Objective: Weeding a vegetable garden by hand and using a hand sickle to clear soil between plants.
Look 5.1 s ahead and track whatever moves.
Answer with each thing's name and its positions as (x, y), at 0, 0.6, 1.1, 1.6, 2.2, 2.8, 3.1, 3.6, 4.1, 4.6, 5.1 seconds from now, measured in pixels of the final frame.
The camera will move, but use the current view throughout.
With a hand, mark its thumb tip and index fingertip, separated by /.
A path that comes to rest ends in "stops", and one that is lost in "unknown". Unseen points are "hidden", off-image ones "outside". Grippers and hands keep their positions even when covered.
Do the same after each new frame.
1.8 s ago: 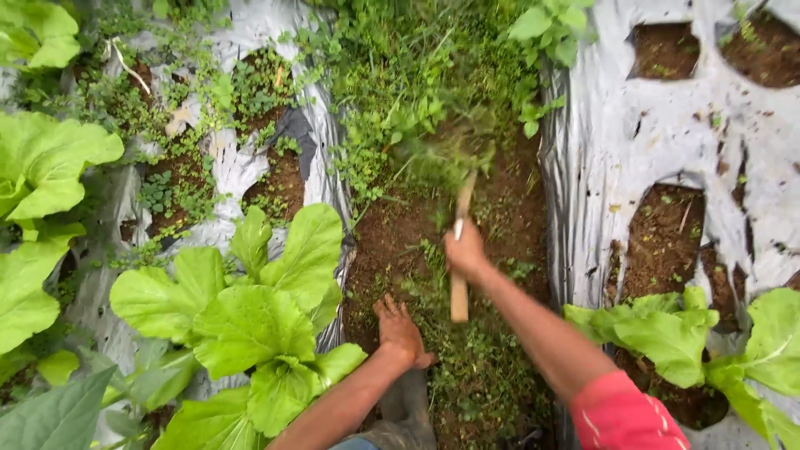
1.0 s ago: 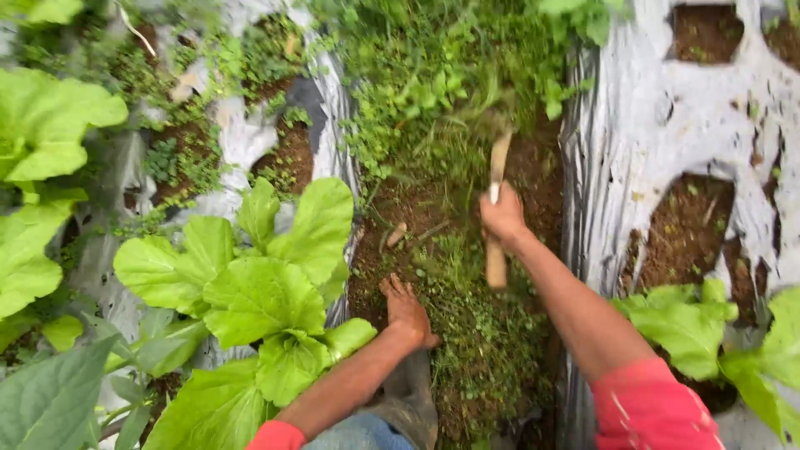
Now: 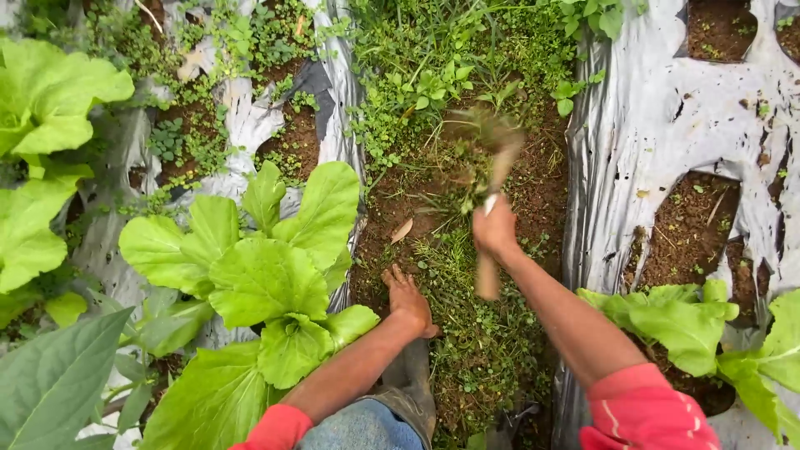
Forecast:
hand sickle with wooden handle: (494, 191) (479, 214) (490, 236) (503, 218) (505, 241) (494, 169) (463, 207) (464, 171) (463, 192) (458, 221) (491, 164)
right hand: (478, 213)/(486, 205) (469, 235)/(478, 220) (485, 258)/(491, 245) (491, 239)/(497, 231) (495, 262)/(504, 249) (474, 189)/(482, 184) (458, 227)/(460, 221) (454, 188)/(457, 185) (454, 213)/(464, 203) (443, 244)/(453, 232) (473, 185)/(487, 173)

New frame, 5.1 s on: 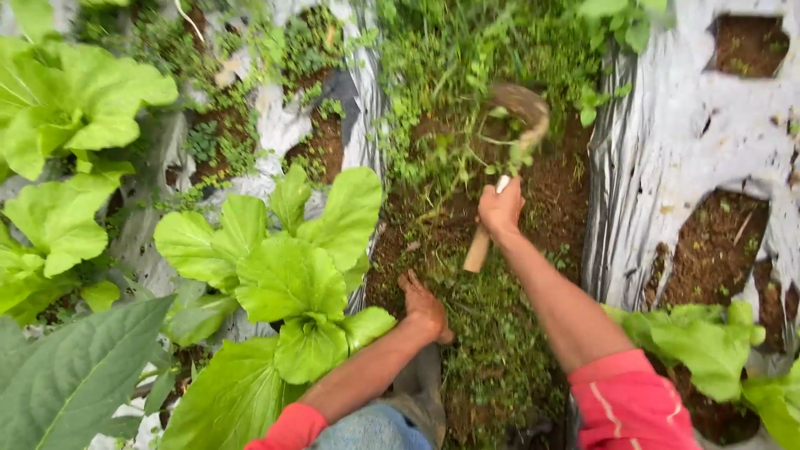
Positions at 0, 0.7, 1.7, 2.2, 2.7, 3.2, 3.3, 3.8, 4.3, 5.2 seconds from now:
hand sickle with wooden handle: (510, 171) (489, 228) (517, 229) (518, 227) (461, 216) (493, 206) (487, 200) (514, 230) stops
left hand: (451, 333)/(425, 302) (449, 333)/(422, 301) (398, 144)/(400, 131) (385, 170)/(387, 156) (388, 174)/(386, 171) (433, 183)/(432, 186) (470, 211)/(462, 213) (399, 129)/(399, 111) (447, 205)/(458, 182) (419, 152)/(440, 140)
right hand: (491, 191)/(506, 180) (483, 247)/(494, 232) (497, 245)/(490, 257) (503, 246)/(496, 250) (453, 228)/(453, 224) (481, 222)/(484, 215) (478, 213)/(480, 207) (499, 243)/(495, 241) stops

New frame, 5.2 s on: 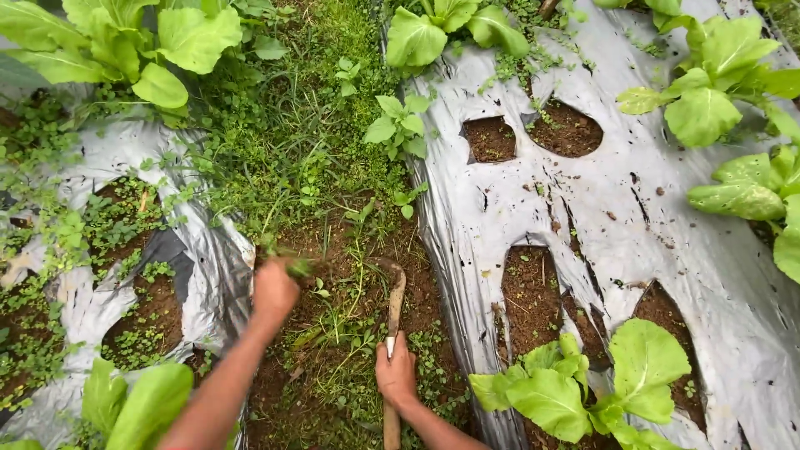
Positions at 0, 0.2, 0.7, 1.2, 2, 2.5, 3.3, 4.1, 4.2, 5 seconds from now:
hand sickle with wooden handle: (392, 333) (391, 338) (403, 392) outside outside outside outside outside outside outside
left hand: (279, 286)/(298, 267) (369, 312)/(337, 289) (334, 403)/(342, 365) outside/(349, 422) outside/(353, 404) (440, 449)/(440, 421) outside (376, 436)/(378, 411) (369, 433)/(373, 418) (417, 448)/(409, 417)
right hand: (383, 348)/(383, 345) (383, 352)/(382, 345) (397, 407)/(397, 398) outside outside outside outside outside outside outside

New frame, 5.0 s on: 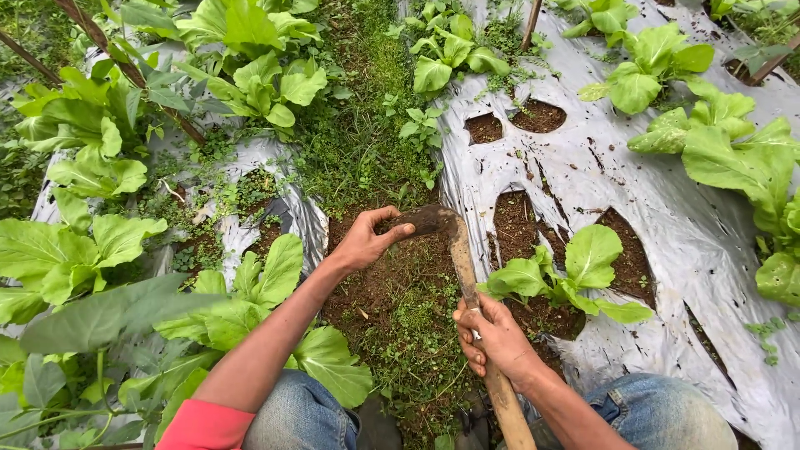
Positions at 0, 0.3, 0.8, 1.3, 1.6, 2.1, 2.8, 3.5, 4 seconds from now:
hand sickle with wooden handle: (471, 304) (474, 303) (477, 299) (548, 251) (647, 214) (648, 244) (594, 215) (526, 240) (525, 239)
left hand: (408, 228)/(409, 229) (406, 228)/(405, 229) (404, 231)/(402, 231) (380, 258)/(379, 252) (397, 280)/(397, 269) (428, 353)/(407, 318) (453, 268)/(426, 249) (444, 269)/(444, 280) (435, 245)/(428, 231)
right hand: (456, 315)/(460, 319) (457, 310)/(461, 315) (461, 308)/(463, 315) (534, 251)/(520, 258) (631, 217)/(623, 220) (630, 247)/(630, 247) (580, 224)/(580, 219) (518, 254)/(509, 254) (518, 252)/(510, 253)

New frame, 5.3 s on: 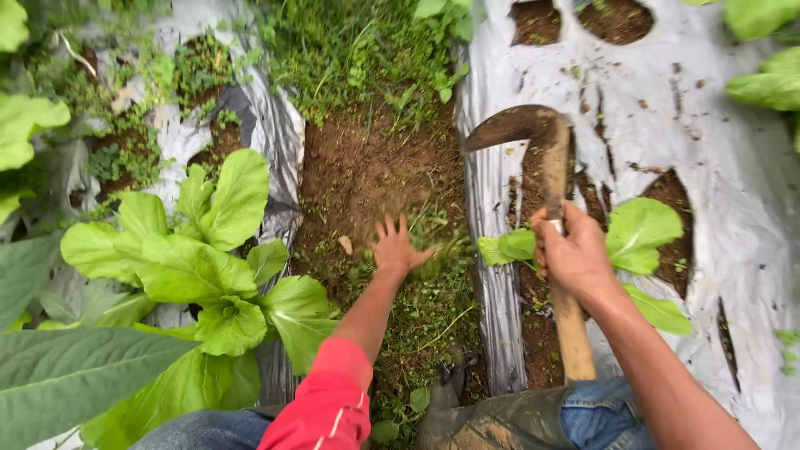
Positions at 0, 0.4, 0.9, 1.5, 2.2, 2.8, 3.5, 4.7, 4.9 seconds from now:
hand sickle with wooden handle: (554, 219) (668, 195) (697, 229) (685, 238) stops
bunch of cut weeds: (425, 300) (425, 300) (430, 308) (421, 311) (400, 289) (412, 275) (407, 276) (406, 298) (405, 298)
left hand: (437, 251)/(404, 217) (404, 276)/(383, 255) (437, 329)/(402, 274) (417, 289)/(385, 265) (393, 230)/(372, 245) (394, 241)/(385, 259) (381, 251)/(366, 247) (364, 249)/(396, 240) (380, 246)/(367, 250)
right hand: (545, 225)/(532, 221) (658, 195)/(658, 187) (679, 226)/(681, 227) (430, 346)/(435, 283) (404, 279)/(433, 250) (434, 270)/(456, 253) (422, 264)/(459, 248) (418, 290)/(448, 257) (413, 286)/(439, 250)

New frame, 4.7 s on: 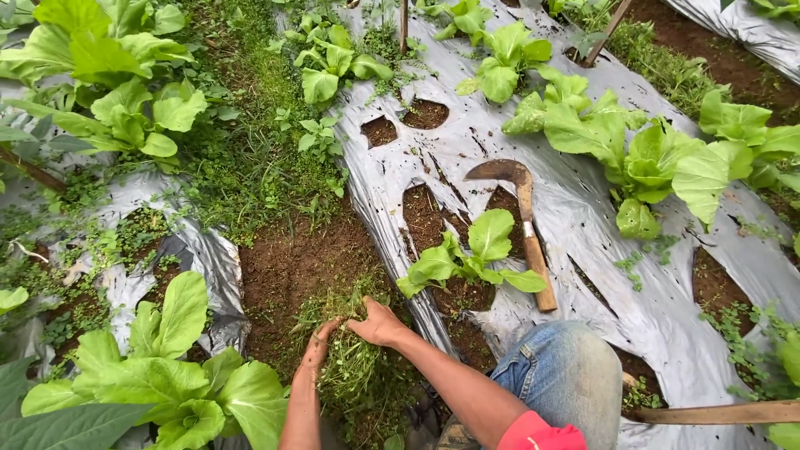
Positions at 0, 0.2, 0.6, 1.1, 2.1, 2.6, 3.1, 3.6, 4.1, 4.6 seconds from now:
bunch of cut weeds: (352, 350) (349, 347) (356, 346) (350, 345) (354, 342) (358, 350) (357, 350) (347, 332) (300, 328) (325, 352)
left hand: (314, 331)/(337, 311) (320, 316)/(315, 329) (350, 308)/(330, 318) (329, 307)/(306, 327) (343, 301)/(335, 316) (342, 310)/(334, 321) (342, 363)/(310, 381) (340, 341)/(323, 363) (300, 342)/(270, 360) (324, 363)/(295, 372)
right hand: (347, 326)/(368, 296) (340, 322)/(358, 292) (355, 315)/(364, 287) (350, 307)/(365, 280) (353, 316)/(361, 296) (346, 332)/(358, 313) (362, 369)/(379, 332) (349, 344)/(374, 328) (328, 317)/(352, 317) (340, 369)/(374, 351)

